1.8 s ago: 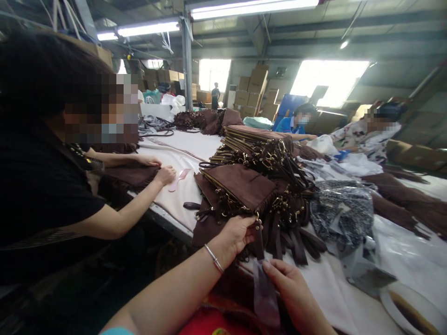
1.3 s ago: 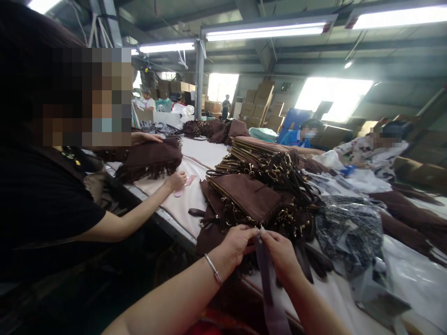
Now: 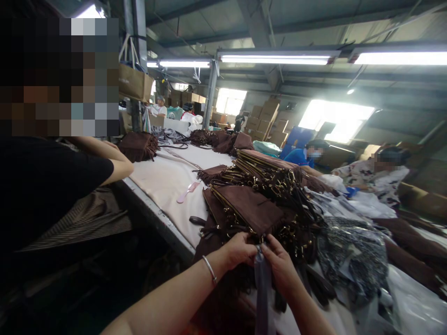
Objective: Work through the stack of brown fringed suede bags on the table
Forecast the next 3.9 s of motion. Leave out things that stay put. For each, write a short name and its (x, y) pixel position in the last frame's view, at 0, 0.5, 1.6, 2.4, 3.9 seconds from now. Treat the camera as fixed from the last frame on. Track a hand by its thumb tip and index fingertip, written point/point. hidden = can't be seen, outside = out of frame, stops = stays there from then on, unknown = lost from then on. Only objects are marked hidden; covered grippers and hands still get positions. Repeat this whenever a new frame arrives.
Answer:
long clear plastic sleeve: (263, 288) (260, 284) (250, 280) (256, 281) (245, 300)
left hand: (266, 253)/(266, 242) (256, 248)/(262, 247) (255, 237)/(259, 239) (258, 262)/(259, 273) (257, 265)/(256, 275)
right hand: (263, 244)/(264, 233) (259, 242)/(257, 240) (259, 248)/(257, 241) (259, 245)/(255, 249) (259, 241)/(258, 243)

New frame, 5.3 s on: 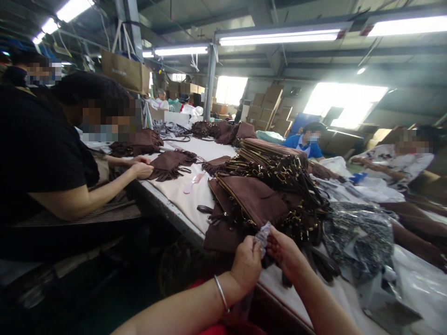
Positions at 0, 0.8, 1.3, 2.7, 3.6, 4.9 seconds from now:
long clear plastic sleeve: (260, 249) (249, 273) (250, 277) (250, 264) (255, 261) (259, 241)
left hand: (260, 242)/(263, 247) (252, 251)/(261, 269) (262, 255)/(261, 256) (253, 239)/(256, 250) (259, 249)/(259, 262) (265, 247)/(259, 256)
right hand: (268, 228)/(263, 234) (262, 226)/(261, 230) (262, 229)/(260, 234) (255, 234)/(257, 236) (259, 249)/(259, 254) (412, 299)/(411, 304)

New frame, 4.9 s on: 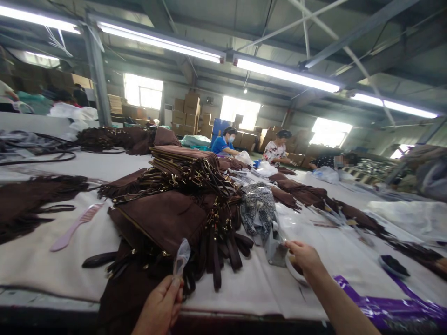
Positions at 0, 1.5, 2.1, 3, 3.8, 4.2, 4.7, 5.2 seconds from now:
brown suede bag with wrist strap: (162, 220) (154, 234) (158, 231) (162, 233) (157, 238) (158, 235) (160, 234) (164, 232)
long clear plastic sleeve: (178, 270) (159, 296) (158, 310) outside outside outside (175, 319) (195, 303)
left hand: (183, 276)/(183, 287) (152, 312)/(153, 290) (159, 301)/(161, 308) (159, 307)/(164, 327) (158, 314)/(157, 319) (157, 317)/(160, 326) outside/(180, 325) (153, 281)/(154, 268)
right hand: (285, 243)/(286, 247) (160, 292)/(166, 304) (168, 301)/(173, 299) (163, 308)/(166, 309) (160, 312)/(163, 316) (160, 311)/(164, 318) (168, 304)/(168, 307) (190, 284)/(187, 286)

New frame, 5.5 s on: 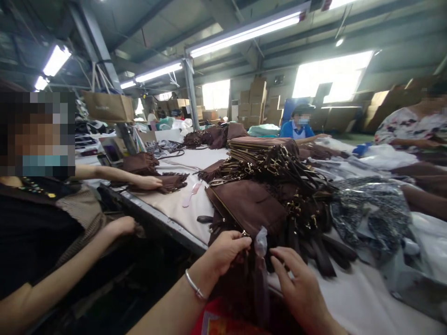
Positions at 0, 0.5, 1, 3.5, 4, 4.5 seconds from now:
long clear plastic sleeve: (261, 274) (281, 250) (252, 256) stops
small clear plastic bag: hidden hidden hidden outside (426, 264) (268, 261)
left hand: (253, 240)/(250, 248) (262, 235)/(267, 243) (267, 237)/(268, 243) unknown
right hand: (275, 260)/(269, 252) (273, 247)/(267, 258) (268, 261)/(267, 264) outside (432, 266)/(414, 267) (272, 254)/(269, 257)

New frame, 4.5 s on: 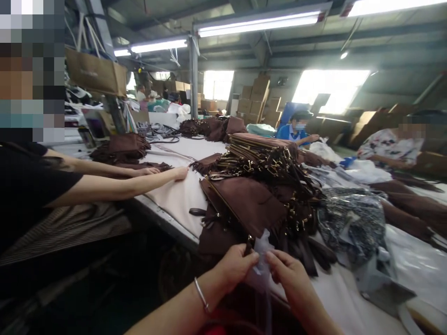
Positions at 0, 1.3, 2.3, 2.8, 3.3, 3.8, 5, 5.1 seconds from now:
small clear plastic bag: (262, 261) (261, 306) (263, 307) (260, 306) (261, 301) (262, 291) (241, 254) (246, 245)
left hand: (265, 256)/(261, 259) (253, 256)/(253, 267) (258, 260)/(259, 267) (254, 258)/(254, 265) (254, 260)/(256, 264) (252, 257)/(253, 259) (245, 232)/(247, 237) (245, 230)/(247, 234)
right hand: (266, 254)/(262, 256) (258, 289)/(263, 304) (261, 284)/(265, 299) (260, 285)/(264, 297) (256, 277)/(254, 281) (254, 260)/(254, 266) (246, 256)/(243, 261) (244, 251)/(242, 256)

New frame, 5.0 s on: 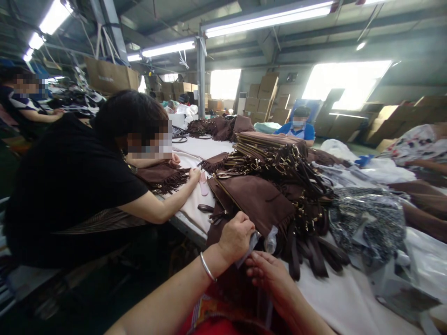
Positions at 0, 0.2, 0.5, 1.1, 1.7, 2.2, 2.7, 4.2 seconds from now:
small clear plastic bag: (248, 249) (253, 241) (253, 239) (250, 243) (251, 242) (253, 238) (245, 241) (243, 240)
left hand: (252, 228)/(254, 233) (252, 226)/(254, 231) (252, 228)/(254, 231) (253, 240)/(250, 250) (253, 237)/(250, 251) (255, 235)/(252, 246) (238, 228)/(249, 253) unknown
right hand: (253, 251)/(250, 256) (251, 246)/(249, 251) (252, 240)/(254, 250) (251, 247)/(251, 250) (260, 235)/(258, 239) (259, 238)/(261, 238) (254, 245)/(249, 242) (249, 237)/(245, 242)

